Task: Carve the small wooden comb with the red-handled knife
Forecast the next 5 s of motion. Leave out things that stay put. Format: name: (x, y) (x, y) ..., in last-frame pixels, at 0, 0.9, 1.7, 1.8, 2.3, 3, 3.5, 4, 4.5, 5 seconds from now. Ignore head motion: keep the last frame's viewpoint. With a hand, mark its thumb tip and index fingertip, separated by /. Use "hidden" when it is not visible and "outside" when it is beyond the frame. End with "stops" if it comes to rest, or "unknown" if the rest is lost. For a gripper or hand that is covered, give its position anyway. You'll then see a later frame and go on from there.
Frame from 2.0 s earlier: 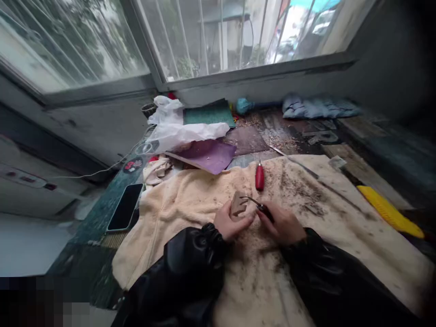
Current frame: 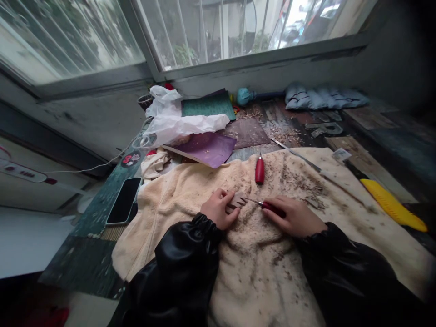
right hand: (265, 211)/(262, 206) (265, 213)/(261, 212) (267, 218)/(267, 217) (269, 219)/(267, 216) (264, 215)/(271, 216) (261, 214)/(269, 215) (260, 214)/(267, 214) (260, 213)/(266, 214) stops

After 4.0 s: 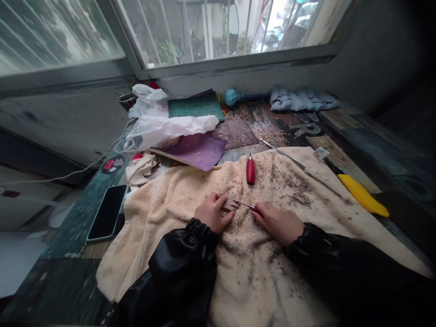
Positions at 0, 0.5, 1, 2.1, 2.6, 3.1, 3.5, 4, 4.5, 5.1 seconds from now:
small wooden comb: (228, 204) (228, 205) (228, 202) (226, 197) (225, 199) (227, 203) (228, 205) (235, 211) stops
red-handled carving knife: (254, 208) (253, 209) (254, 207) (262, 197) (247, 197) (250, 206) (250, 205) (251, 210) stops
left hand: (233, 213)/(228, 198) (233, 214)/(228, 198) (233, 213)/(227, 197) (231, 204)/(223, 188) (238, 207)/(228, 201) (237, 212)/(231, 200) (238, 214)/(232, 201) (240, 225)/(236, 218) (238, 225)/(232, 221) (238, 225)/(231, 220)
right hand: (253, 213)/(259, 213) (252, 212)/(258, 211) (253, 211)/(257, 211) (261, 202)/(262, 204) (245, 205)/(243, 198) (250, 213)/(245, 203) (250, 211)/(245, 203) (249, 215)/(247, 214) (249, 216)/(250, 217) (248, 215)/(250, 221)

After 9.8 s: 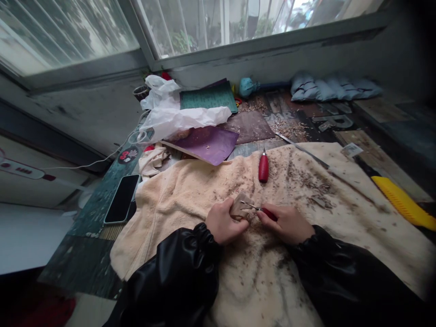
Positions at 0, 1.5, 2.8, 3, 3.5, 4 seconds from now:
small wooden comb: (243, 208) (233, 211) (234, 209) stops
left hand: (244, 220)/(238, 216) (231, 192)/(235, 197) (245, 205)/(240, 197) (246, 206)/(241, 195) stops
right hand: (258, 213)/(268, 222) (260, 214)/(259, 205) (256, 219)/(255, 209) (257, 219)/(254, 213) (256, 221)/(255, 218) (257, 219)/(257, 212)

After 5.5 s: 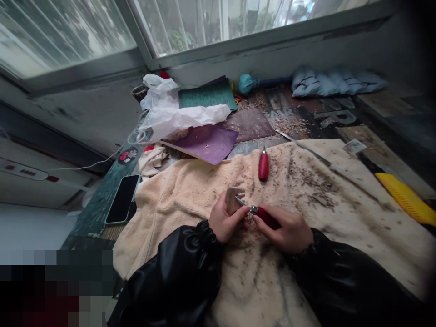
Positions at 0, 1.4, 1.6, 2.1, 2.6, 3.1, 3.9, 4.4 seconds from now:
left hand: (249, 207)/(240, 196) (250, 208)/(242, 197) (249, 208)/(241, 196) (248, 207)/(247, 204) (247, 206)/(247, 207) stops

